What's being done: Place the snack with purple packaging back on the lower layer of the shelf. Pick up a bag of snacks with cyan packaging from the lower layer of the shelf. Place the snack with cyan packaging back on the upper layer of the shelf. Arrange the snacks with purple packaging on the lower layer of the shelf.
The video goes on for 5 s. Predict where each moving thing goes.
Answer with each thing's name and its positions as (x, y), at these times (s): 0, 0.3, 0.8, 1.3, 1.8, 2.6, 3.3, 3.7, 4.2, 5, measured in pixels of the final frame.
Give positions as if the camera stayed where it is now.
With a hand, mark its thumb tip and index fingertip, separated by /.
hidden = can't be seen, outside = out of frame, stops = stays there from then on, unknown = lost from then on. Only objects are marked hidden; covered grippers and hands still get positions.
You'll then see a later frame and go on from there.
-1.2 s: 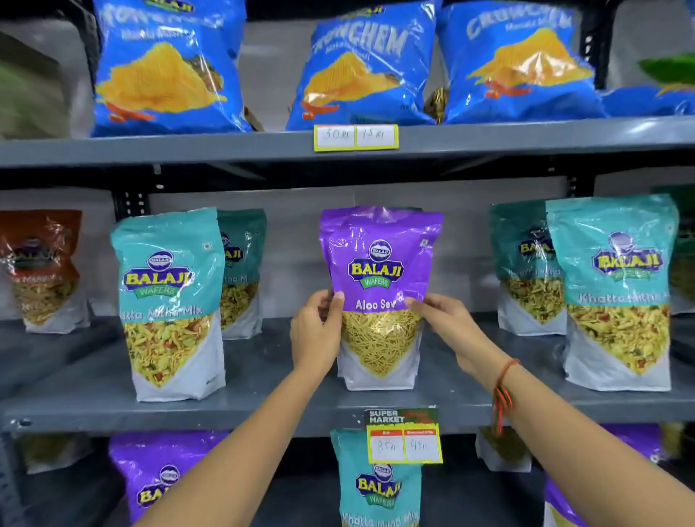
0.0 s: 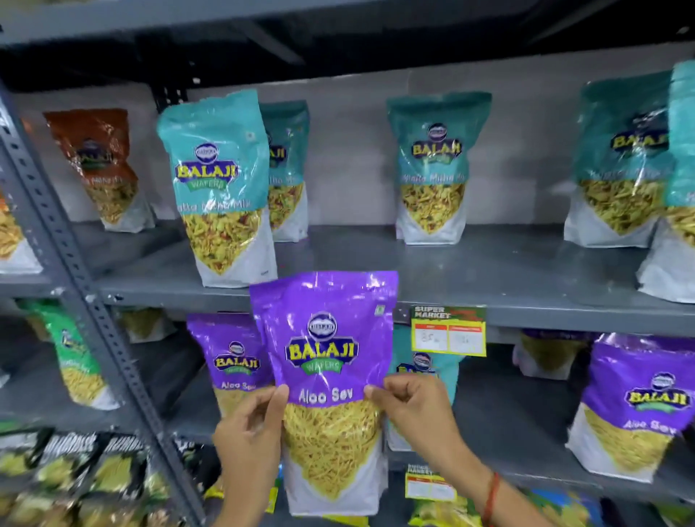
cyan Balaji Khatta Mitha Mix bag: (424, 375) (424, 375) (424, 375) (424, 375) (433, 407) (450, 243) (423, 203) (423, 202) (448, 199) (452, 189)
left hand: (286, 390)/(289, 399) (290, 389)/(296, 394) (298, 395)/(297, 391) (399, 396)/(382, 376) (400, 404)/(402, 414) (390, 226)/(391, 248) (381, 185)/(374, 181) (406, 286)/(390, 259) (436, 276)/(410, 255) (272, 415)/(274, 408)
right hand: (364, 389)/(406, 414) (350, 390)/(363, 407) (350, 394)/(345, 397) (453, 390)/(465, 387) (460, 405)/(458, 419) (524, 226)/(513, 242) (470, 191)/(466, 191) (432, 281)/(442, 245) (456, 276)/(465, 244) (374, 409)/(379, 394)

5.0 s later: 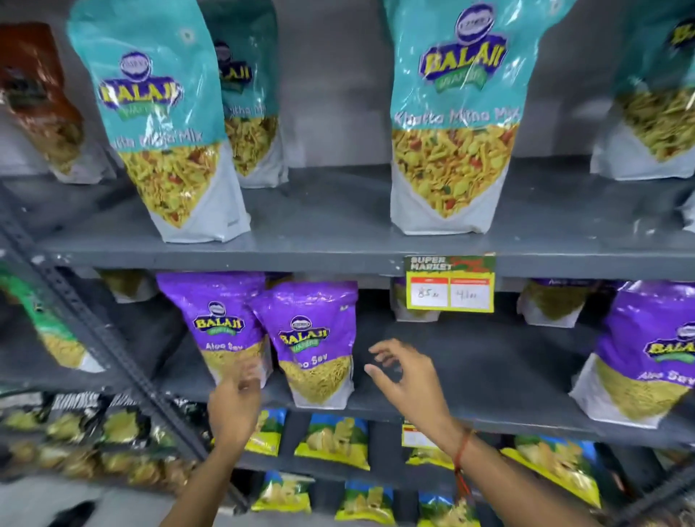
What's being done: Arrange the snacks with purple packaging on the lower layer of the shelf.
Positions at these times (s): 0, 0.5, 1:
purple Balaji Aloo Sev bag: (312, 343) (315, 343) (403, 342)
left hand: (259, 376)/(261, 368) (312, 391)/(289, 366) (393, 390)/(376, 370)
right hand: (367, 369)/(372, 352) (336, 400)/(345, 370) (415, 399)/(422, 376)

